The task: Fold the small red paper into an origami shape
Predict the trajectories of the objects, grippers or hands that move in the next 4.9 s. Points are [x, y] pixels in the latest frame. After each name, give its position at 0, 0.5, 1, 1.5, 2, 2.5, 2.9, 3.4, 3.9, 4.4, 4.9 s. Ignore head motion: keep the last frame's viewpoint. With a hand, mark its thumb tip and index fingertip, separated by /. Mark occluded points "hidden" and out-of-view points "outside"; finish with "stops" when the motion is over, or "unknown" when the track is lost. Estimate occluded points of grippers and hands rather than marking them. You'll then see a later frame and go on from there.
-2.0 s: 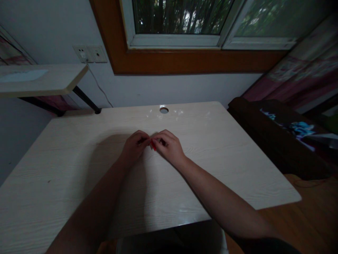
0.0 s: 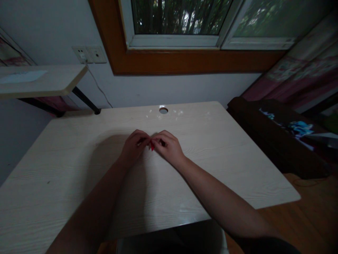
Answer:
small red origami paper: [152, 145] [150, 142] [151, 144] [149, 140] [150, 140] [149, 141] [148, 140] [149, 134] [148, 135] [145, 135] [149, 137]
left hand: [149, 140]/[149, 140] [147, 138]/[147, 139] [150, 140]/[150, 140] [144, 137]/[144, 138] [145, 137]/[144, 139] [144, 137]/[143, 139] [142, 135]/[143, 139] [145, 136]/[144, 131] [148, 139]/[145, 131] [146, 139]/[143, 130] [145, 138]/[143, 133]
right hand: [154, 141]/[151, 142] [153, 141]/[151, 141] [154, 140]/[151, 141] [153, 142]/[151, 139] [156, 138]/[155, 140] [156, 138]/[155, 140] [156, 138]/[155, 140] [157, 137]/[156, 136] [153, 143]/[150, 141] [154, 140]/[153, 138] [151, 142]/[152, 136]

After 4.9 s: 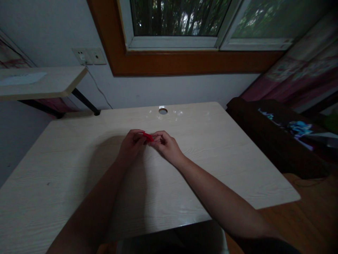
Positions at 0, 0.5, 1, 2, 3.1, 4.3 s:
small red origami paper: [148, 138] [148, 142] [150, 145] [148, 145] [149, 138] [150, 141]
left hand: [145, 139]/[143, 133] [146, 139]/[144, 135] [148, 143]/[147, 134] [148, 143]/[149, 135] [145, 138]/[144, 137] [147, 142]/[148, 141]
right hand: [151, 143]/[152, 137] [154, 139]/[153, 138] [153, 143]/[151, 143] [151, 145]/[151, 146] [150, 144]/[151, 139] [150, 144]/[154, 139]

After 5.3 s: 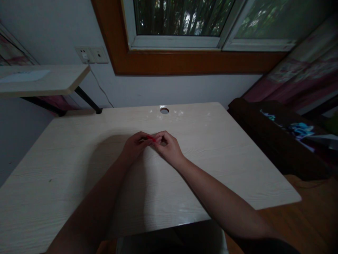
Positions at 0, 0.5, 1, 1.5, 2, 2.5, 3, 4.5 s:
left hand: [153, 141]/[152, 139] [149, 138]/[150, 137] [149, 139]/[151, 142] [150, 139]/[152, 140] [148, 135]/[147, 137] [152, 141]/[148, 133] [151, 141]/[149, 136] [147, 138]/[145, 133]
right hand: [151, 143]/[154, 140] [152, 142]/[155, 138] [154, 139]/[155, 140] [154, 139]/[156, 140] [153, 139]/[153, 139] [154, 139]/[157, 136] [155, 138]/[156, 137] [157, 137]/[157, 137]

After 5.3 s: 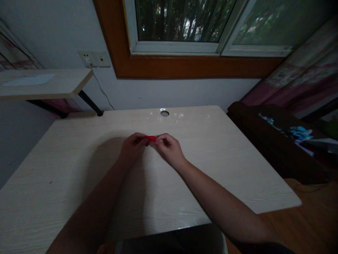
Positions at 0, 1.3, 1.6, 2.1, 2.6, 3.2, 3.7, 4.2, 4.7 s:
right hand: [156, 143]/[156, 143] [155, 141]/[156, 142] [155, 142]/[156, 143] [155, 142]/[156, 142] [154, 142]/[155, 142] [155, 142]/[155, 138] [156, 140]/[158, 135] [154, 143]/[156, 139] [158, 139]/[161, 136]

